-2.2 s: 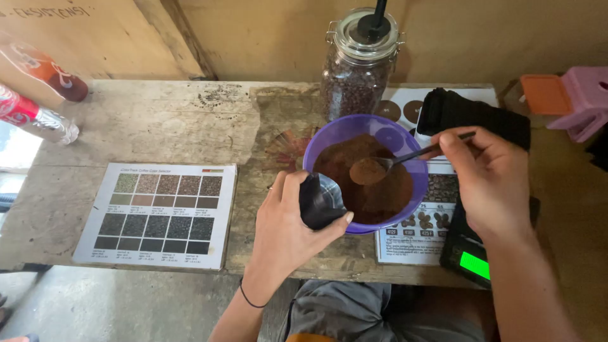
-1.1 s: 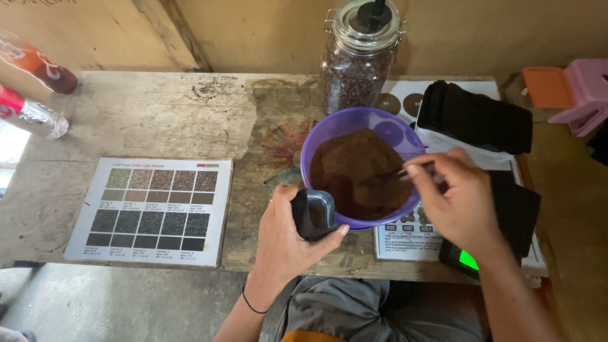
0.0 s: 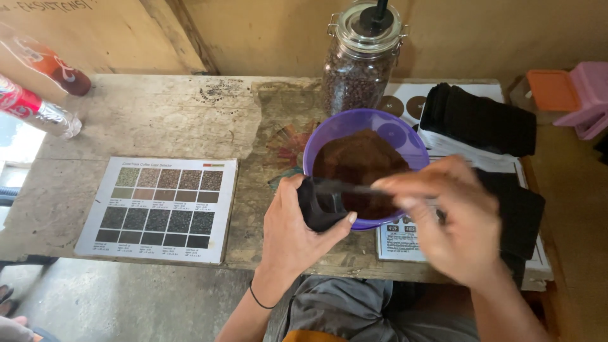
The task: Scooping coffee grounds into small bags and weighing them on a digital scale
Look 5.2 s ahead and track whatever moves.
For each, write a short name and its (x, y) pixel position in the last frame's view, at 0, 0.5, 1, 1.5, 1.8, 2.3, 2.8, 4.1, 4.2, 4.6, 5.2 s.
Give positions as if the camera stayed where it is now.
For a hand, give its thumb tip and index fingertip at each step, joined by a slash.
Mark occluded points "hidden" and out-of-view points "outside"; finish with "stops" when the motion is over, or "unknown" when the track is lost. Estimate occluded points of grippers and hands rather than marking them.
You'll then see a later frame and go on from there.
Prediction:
black stand-up coffee pouch: (322, 204) (327, 220) (401, 230) (487, 225) (552, 221) (564, 214) (542, 207) (533, 206) (533, 206) (538, 220) (367, 243)
black spoon: (356, 189) (379, 179) (393, 176) stops
left hand: (352, 217)/(306, 183) (362, 232)/(316, 201) (441, 249)/(381, 204) (530, 260)/(468, 197) (534, 205)/(528, 203) (539, 196)/(547, 196) (511, 204)/(520, 195) (475, 181)/(477, 165) (504, 193)/(499, 161) outside (437, 271)/(413, 213)
right hand: (404, 190)/(385, 185) (390, 178)/(386, 166) (454, 252)/(416, 206) (525, 251)/(524, 249) (594, 231)/(606, 227) outside (555, 230)/(561, 222) (581, 237)/(581, 229) (594, 236)/(595, 226) (600, 250)/(585, 244) (471, 199)/(466, 191)

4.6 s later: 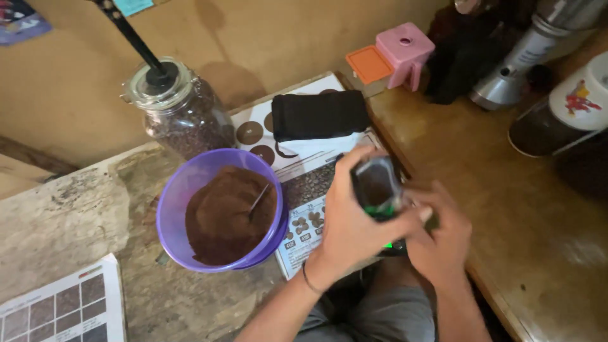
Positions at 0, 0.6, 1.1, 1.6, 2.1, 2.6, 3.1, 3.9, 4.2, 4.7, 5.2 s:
black stand-up coffee pouch: (377, 188) (235, 284) (191, 285) (195, 276) (192, 255) (194, 252) (191, 272) (281, 237) (327, 186) (381, 166) (384, 166)
black spoon: (257, 200) (257, 200) (242, 212) (248, 187) (240, 182) (202, 246) (248, 193) stops
left hand: (424, 211)/(375, 149) (264, 299)/(223, 254) (206, 292)/(158, 278) (207, 282)/(159, 272) (205, 261)/(149, 256) (212, 259)/(156, 258) (214, 268)/(162, 269) (317, 244)/(264, 229) (371, 197)/(312, 181) (352, 173)/(353, 169) (355, 172)/(357, 168)
right hand: (407, 200)/(399, 200) (293, 206)/(289, 199) (221, 209)/(227, 209) (237, 170)/(240, 171) (244, 144)/(246, 150) (183, 245)/(187, 251) (232, 183)/(229, 183) (331, 232)/(308, 185) (361, 230)/(357, 207) (406, 178)/(411, 176) (406, 176)/(409, 173)

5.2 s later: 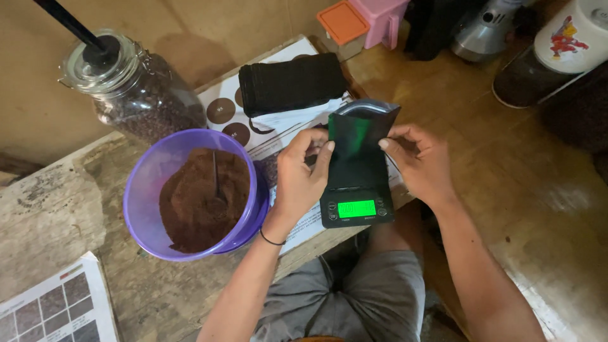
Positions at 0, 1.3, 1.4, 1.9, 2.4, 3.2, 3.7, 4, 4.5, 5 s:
left hand: (329, 143)/(331, 138) (334, 150)/(302, 106) (358, 154)/(313, 98) (358, 157)/(317, 109) (357, 157)/(306, 108) (303, 167)/(308, 153) (305, 166)/(308, 153) (306, 168)/(312, 159) (313, 161)/(306, 150) (383, 150)/(332, 99)
right hand: (384, 142)/(387, 138) (407, 131)/(405, 116) (406, 131)/(408, 106) (403, 137)/(409, 123) (403, 139)/(406, 130) (402, 154)/(389, 162) (403, 156)/(403, 173) (402, 156)/(405, 176) (399, 155)/(403, 174) (388, 138)/(388, 132)

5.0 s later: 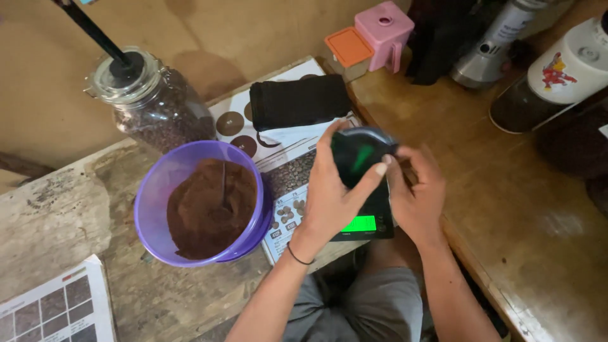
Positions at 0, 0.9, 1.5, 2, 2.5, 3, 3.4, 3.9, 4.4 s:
black stand-up coffee pouch: (362, 158) (204, 290) (164, 278) (177, 265) (173, 267) (174, 264) (173, 267) (201, 262) (315, 174)
black spoon: (224, 186) (223, 196) (200, 199) (197, 237) (207, 211) (224, 184) (225, 191) (230, 182) (230, 182)
left hand: (385, 168)/(338, 119) (240, 298)/(188, 270) (196, 279)/(140, 276) (204, 274)/(150, 271) (203, 269)/(144, 269) (205, 269)/(143, 271) (204, 271)/(147, 275) (233, 260)/(196, 258) (343, 191)/(288, 156)
right hand: (390, 156)/(390, 151) (209, 185)/(209, 156) (179, 199)/(177, 204) (149, 259)/(149, 264) (184, 190)/(188, 194) (217, 152)/(218, 160) (208, 188)/(207, 186) (254, 237)/(256, 231) (345, 195)/(346, 198)

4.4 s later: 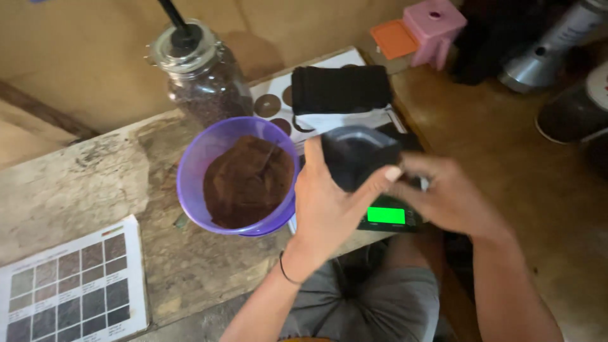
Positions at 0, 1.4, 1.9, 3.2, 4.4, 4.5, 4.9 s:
black stand-up coffee pouch: (358, 159) (399, 148) (399, 148) (484, 123) (489, 136) (488, 136) (484, 142)
left hand: (392, 172)/(336, 136) (339, 157)/(338, 149) (341, 158)/(340, 150) (502, 110)/(495, 97) (508, 102)/(510, 104) (506, 105)/(513, 105) (504, 112)/(513, 109)
right hand: (385, 183)/(385, 187) (443, 149)/(434, 167) (439, 153)/(435, 166) (508, 121)/(519, 118) (509, 114)/(509, 118) (506, 117)/(505, 118) (504, 122)/(502, 125)

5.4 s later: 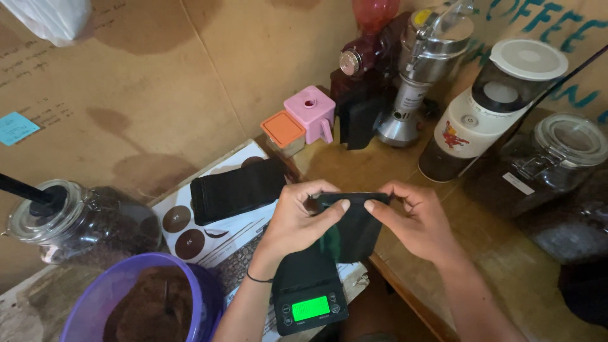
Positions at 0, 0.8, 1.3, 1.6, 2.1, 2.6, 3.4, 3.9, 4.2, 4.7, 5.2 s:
black stand-up coffee pouch: (353, 226) (360, 223) (368, 229) (364, 218) (362, 211) (364, 202) (373, 148) (374, 132) stops
left hand: (344, 201)/(346, 202) (340, 200)/(339, 204) (354, 208)/(357, 207) (347, 197)/(346, 201) (339, 190)/(338, 197) (347, 205)/(341, 197) (364, 150)/(358, 152) (363, 136)/(360, 133) (360, 141)/(358, 135) (358, 153)/(350, 150) (353, 163)/(352, 161)
right hand: (365, 205)/(370, 211) (378, 202)/(388, 212) (364, 211)/(364, 217) (383, 205)/(387, 210) (387, 188)/(388, 196) (388, 185)/(384, 185) (363, 180)/(385, 163) (367, 159)/(381, 150) (365, 155)/(383, 142) (361, 159)/(384, 139) (367, 160)/(383, 147)

